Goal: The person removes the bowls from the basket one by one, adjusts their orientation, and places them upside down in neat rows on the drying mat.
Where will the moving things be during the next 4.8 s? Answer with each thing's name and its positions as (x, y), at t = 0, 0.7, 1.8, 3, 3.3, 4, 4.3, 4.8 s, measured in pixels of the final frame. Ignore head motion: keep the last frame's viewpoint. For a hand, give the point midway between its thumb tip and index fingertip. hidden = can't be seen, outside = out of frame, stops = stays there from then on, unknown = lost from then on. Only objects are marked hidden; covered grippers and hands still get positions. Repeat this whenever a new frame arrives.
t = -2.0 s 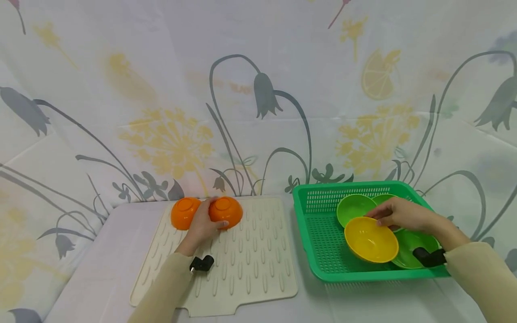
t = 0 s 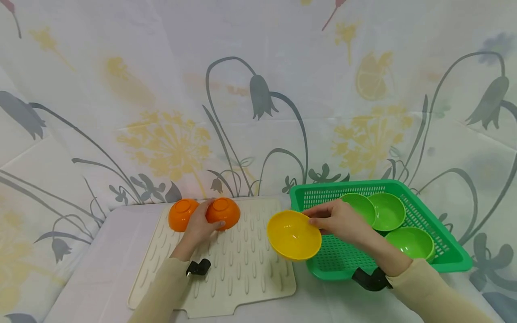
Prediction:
yellow plastic bowl: (294, 235) (270, 246) (259, 243) (259, 236) (257, 235) (253, 232) (254, 235) (256, 236)
left hand: (222, 210) (235, 225) (250, 241) (246, 238) (244, 236) (241, 237) (245, 242) (246, 242)
right hand: (306, 219) (286, 230) (276, 229) (278, 227) (276, 228) (272, 227) stops

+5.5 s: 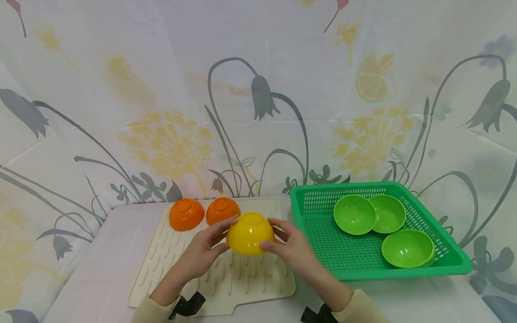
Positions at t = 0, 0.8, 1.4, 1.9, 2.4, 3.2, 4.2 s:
yellow plastic bowl: (250, 234) (248, 230) (252, 217) (255, 212) (258, 210) stops
left hand: (238, 232) (244, 228) (248, 215) (251, 210) stops
right hand: (265, 229) (262, 227) (266, 214) (267, 208) (270, 207) (271, 209) (273, 199)

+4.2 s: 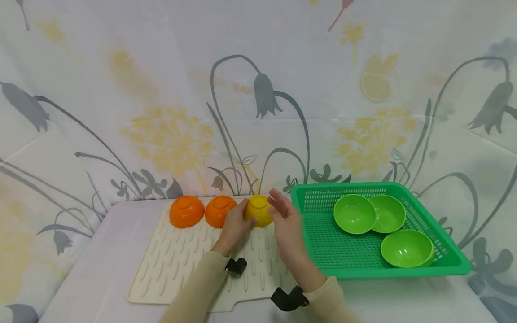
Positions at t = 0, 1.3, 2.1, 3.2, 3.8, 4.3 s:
green plastic bowl: (355, 214) (355, 214) (355, 214) (356, 209) (352, 206) (340, 212)
right hand: (274, 198) (360, 183) (365, 198) (370, 198) (366, 195) (353, 200)

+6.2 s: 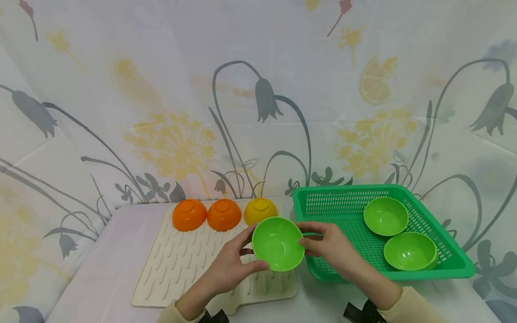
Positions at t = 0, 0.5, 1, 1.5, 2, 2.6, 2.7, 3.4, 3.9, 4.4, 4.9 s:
green plastic bowl: (278, 244) (274, 242) (271, 241) (268, 242) (264, 240) (269, 244) (268, 243) (267, 244) (257, 247) (239, 249) (220, 248)
left hand: (269, 240) (262, 239) (259, 240) (256, 241) (254, 246) (261, 249) (260, 245) (259, 242) (256, 244) (240, 245) (221, 246)
right hand: (298, 231) (294, 232) (293, 235) (290, 237) (287, 233) (287, 233) (287, 234) (284, 238) (271, 244) (252, 243) (233, 241)

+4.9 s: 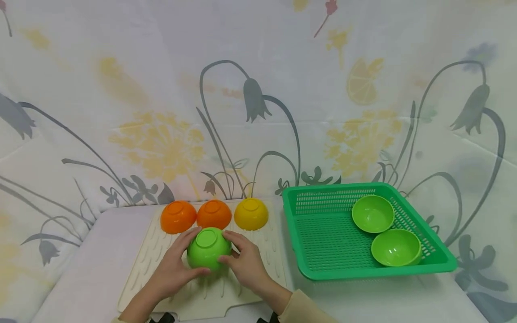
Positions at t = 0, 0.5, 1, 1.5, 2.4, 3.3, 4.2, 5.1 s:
green plastic bowl: (209, 250) (192, 250) (175, 251) (168, 253) stops
left hand: (211, 247) (193, 248) (177, 249) (167, 253) stops
right hand: (223, 242) (205, 245) (192, 247) (184, 254) (200, 239) (319, 206) (391, 189) (385, 201)

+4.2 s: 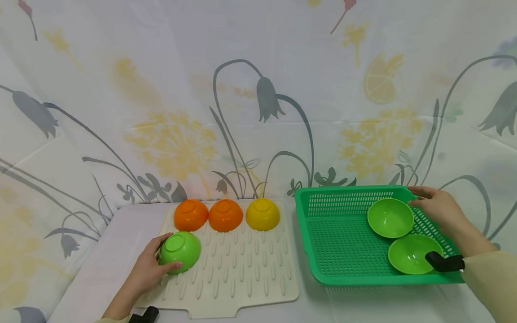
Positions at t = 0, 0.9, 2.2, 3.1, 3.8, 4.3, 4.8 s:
green plastic bowl: (390, 218) (388, 218) (388, 207) (353, 209) (308, 233) (284, 240) (260, 246)
right hand: (411, 192) (404, 205) (407, 198) (368, 198) (323, 218) (300, 224) (279, 229)

